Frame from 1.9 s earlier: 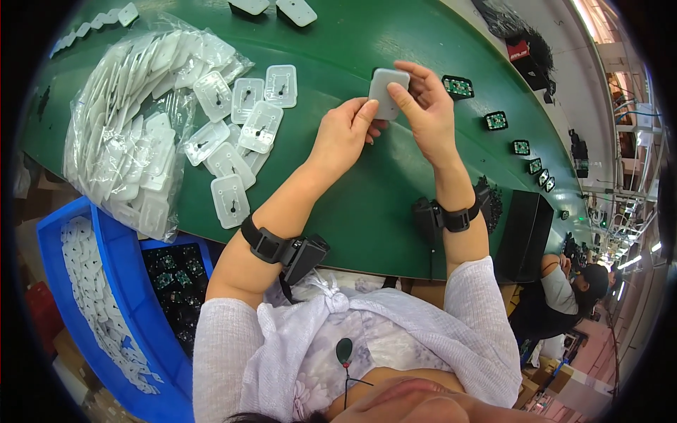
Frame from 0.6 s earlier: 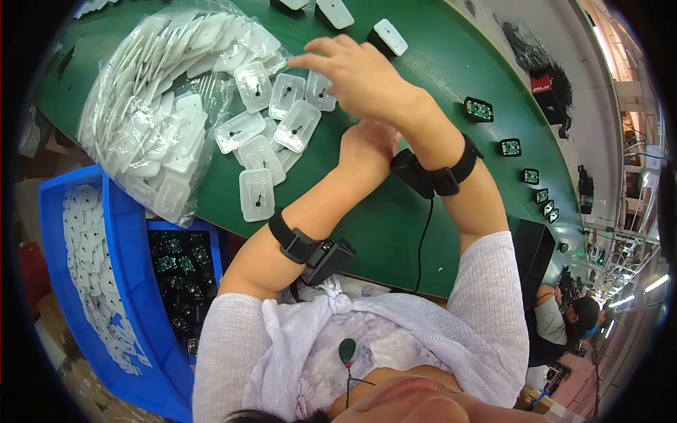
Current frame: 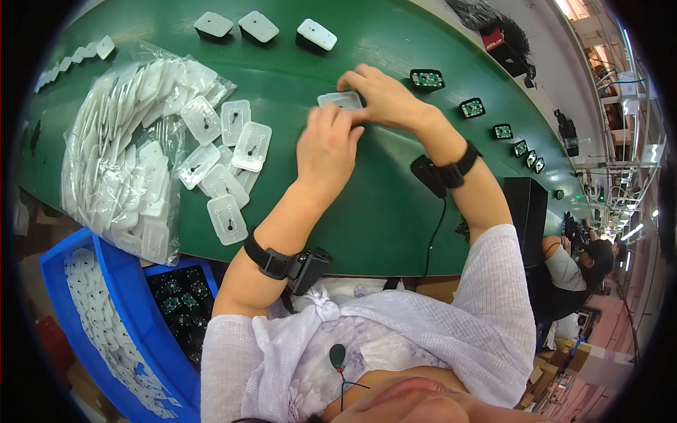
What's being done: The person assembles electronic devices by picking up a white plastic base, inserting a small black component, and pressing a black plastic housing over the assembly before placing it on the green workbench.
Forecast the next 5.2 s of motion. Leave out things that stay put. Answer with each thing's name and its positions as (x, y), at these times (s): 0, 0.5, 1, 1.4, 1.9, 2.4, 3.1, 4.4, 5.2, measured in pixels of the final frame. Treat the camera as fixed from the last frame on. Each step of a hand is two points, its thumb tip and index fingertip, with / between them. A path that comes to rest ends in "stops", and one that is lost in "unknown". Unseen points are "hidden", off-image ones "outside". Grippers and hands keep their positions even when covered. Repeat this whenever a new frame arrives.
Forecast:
white plastic base: (340, 103) (357, 111) (376, 139) (370, 140) (375, 141) (392, 160) (373, 166) (382, 147) (339, 56)
black plastic housing: (426, 79) (427, 78) (415, 132) (390, 135) (396, 126) (439, 151) (395, 162) (386, 139) (341, 45)
left hand: (363, 136)/(355, 124) (342, 126)/(346, 92) (357, 147)/(378, 112) (344, 133)/(365, 108) (351, 138)/(371, 118) (380, 182)/(405, 174) (357, 155)/(377, 136) (366, 147)/(369, 123) (353, 114)/(338, 103)
right hand: (345, 118)/(344, 87) (422, 88)/(424, 66) (421, 139)/(424, 118) (403, 147)/(403, 122) (405, 144)/(405, 117) (444, 163)/(449, 144) (403, 177)/(405, 151) (396, 132)/(390, 118) (339, 52)/(346, 36)

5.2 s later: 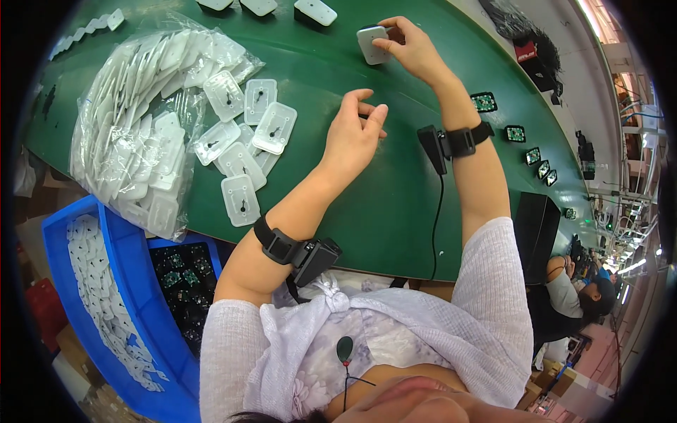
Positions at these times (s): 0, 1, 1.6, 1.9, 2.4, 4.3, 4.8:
white plastic base: (372, 45) (374, 28) stops
white plastic base: (274, 128) (275, 131) (405, 145) (401, 137) (400, 138) (405, 152) (402, 161)
small black component: hidden hidden hidden hidden hidden (424, 131) (409, 139)
left hand: (383, 106)/(368, 94) (385, 130)/(383, 118) (384, 117)/(388, 120) (383, 116)/(384, 119) (385, 122)/(384, 123) (392, 136)/(402, 121) (396, 143)/(403, 139)
right hand: (373, 42)/(381, 27) (283, 126)/(273, 108) (398, 157)/(415, 131) (485, 152)/(490, 144) (483, 173)/(488, 170) (432, 134)/(430, 136) (416, 142)/(419, 141)

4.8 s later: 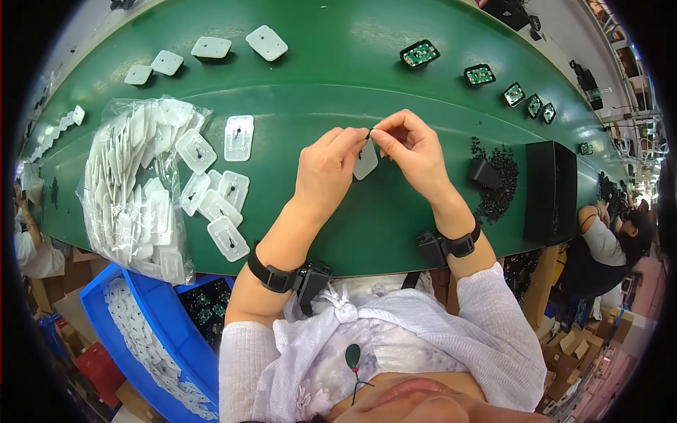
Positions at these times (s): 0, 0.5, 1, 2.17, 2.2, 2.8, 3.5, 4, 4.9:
white plastic base: (364, 159) (373, 164) (364, 126) (344, 139) (344, 138) (334, 144) (341, 118) (349, 123) hidden
black plastic housing: (419, 54) (419, 54) (419, 54) (419, 54) (419, 54) (419, 54) (387, 50) (395, 88) (341, 126)
small black component: (368, 133) (374, 135) (366, 132) (389, 112) (389, 112) (405, 136) (420, 162) stops
left hand: (358, 141)/(362, 135) (360, 143)/(366, 138) (354, 135)/(356, 127) (328, 122)/(329, 110) (329, 123)/(329, 111) (337, 139)/(318, 115) (326, 135)/(329, 103) (330, 134)/(338, 104) (316, 138)/(328, 116)
right hand: (375, 133)/(379, 131) (384, 135)/(385, 132) (375, 134)/(381, 134) (396, 112)/(395, 115) (396, 112)/(395, 115) (400, 118)/(403, 118) (386, 57)/(386, 39) (402, 93)/(400, 73) (361, 135)/(345, 117)

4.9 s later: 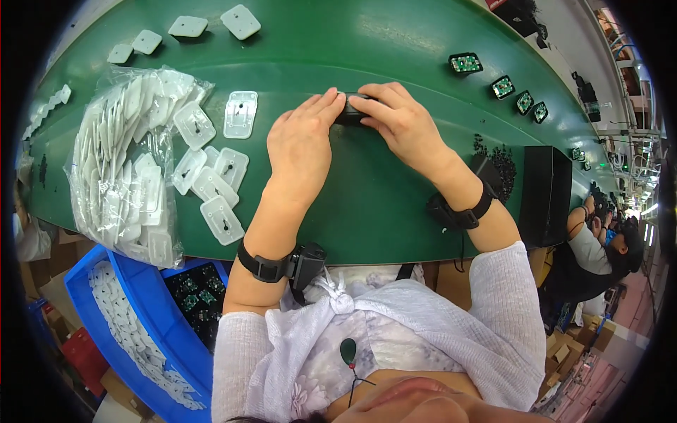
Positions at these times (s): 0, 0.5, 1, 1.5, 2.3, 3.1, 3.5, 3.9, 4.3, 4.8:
white plastic base: hidden hidden (357, 86) (334, 54) (318, 23) (288, 23) stops
black plastic housing: (352, 108) (362, 107) (345, 77) (334, 43) (312, 30) (286, 31) stops
white plastic base: (240, 114) (240, 114) (240, 114) (240, 114) (240, 114) (285, 98) (334, 114) (365, 131) (353, 132) (356, 121)
black plastic housing: (486, 169) (486, 169) (486, 169) hidden hidden (489, 169) (480, 150) (440, 123) (386, 125) (353, 132)
left hand: (323, 119)/(337, 98) (336, 112)/(342, 88) (341, 90)/(341, 88) (324, 78)/(320, 74) (334, 84)/(325, 77) (275, 105)/(278, 77) (323, 123)/(325, 92) (353, 135)/(362, 111) (333, 109)/(338, 94) (316, 138)/(340, 113)
right hand: (368, 120)/(355, 100) (372, 104)/(361, 82) (361, 81)/(357, 56) (338, 42)/(340, 26) (323, 16)/(333, 1) (481, 175)/(491, 148) (468, 146)/(479, 120) (440, 134)/(449, 109) (401, 138)/(400, 105) (374, 141)/(360, 112)

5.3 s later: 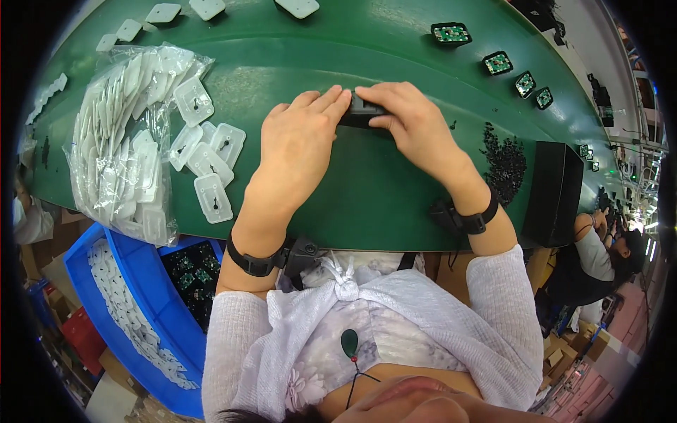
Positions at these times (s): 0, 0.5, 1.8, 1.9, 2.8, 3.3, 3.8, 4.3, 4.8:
white plastic base: (362, 88) (365, 75) outside stops
black plastic housing: (364, 108) (352, 63) (325, 5) stops
white plastic base: (213, 198) (213, 198) (213, 198) (213, 198) (213, 198) (218, 198) (322, 155) (321, 160) (340, 151)
black plastic housing: (451, 34) (451, 34) (451, 34) (451, 34) (451, 34) (428, 26) (387, 102) (395, 105) (369, 149)
left hand: (329, 122)/(346, 95) (354, 86)/(351, 85) (361, 94)/(354, 85) (358, 93)/(352, 84) (312, 160)/(286, 125) (236, 205)/(200, 179) (330, 175)/(320, 131) (308, 162)/(342, 143) (314, 155)/(328, 123)
right hand: (378, 117)/(364, 87) (374, 77)/(370, 45) outside (405, 10)/outside (439, 133)/(441, 125) (427, 31)/(424, 11) (381, 92)/(376, 72) (402, 117)/(396, 91) (384, 158)/(380, 131)

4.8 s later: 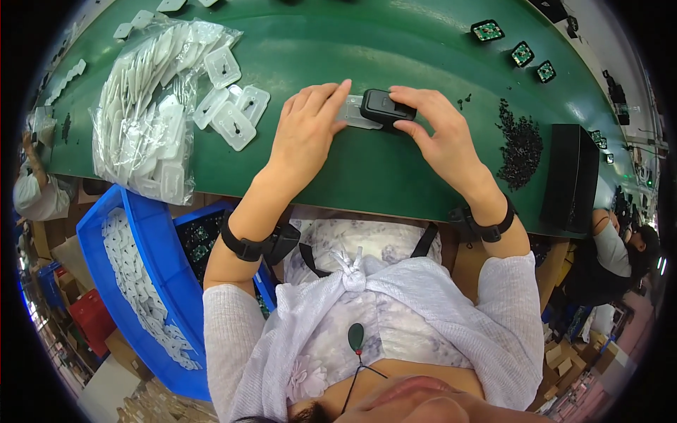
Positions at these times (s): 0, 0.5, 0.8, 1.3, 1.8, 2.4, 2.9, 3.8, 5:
white plastic base: (360, 112) (364, 107) (367, 103) (373, 97) (360, 77) (362, 79) (350, 78) outside hidden
black plastic housing: (387, 107) (357, 110) (359, 110) (363, 82) (348, 62) (345, 65) (335, 62) outside hidden
black plastic housing: (487, 31) (487, 31) (487, 31) (487, 31) (487, 31) (487, 31) (487, 31) (487, 31) (403, 55)
left hand: (335, 120)/(349, 89) (314, 129)/(344, 101) (327, 134)/(347, 104) (358, 111)/(358, 106) (352, 95)/(356, 93) (358, 99)/(357, 93) (349, 100)/(347, 93) (232, 142)/(232, 115) (238, 159)/(244, 114)
right hand: (402, 122)/(397, 94) (375, 123)/(366, 99) (377, 123)/(365, 98) (376, 98)/(372, 63) (364, 76)/(369, 47) (362, 74)/(363, 46) (355, 73)/(349, 45) outside (409, 57)/(413, 38)

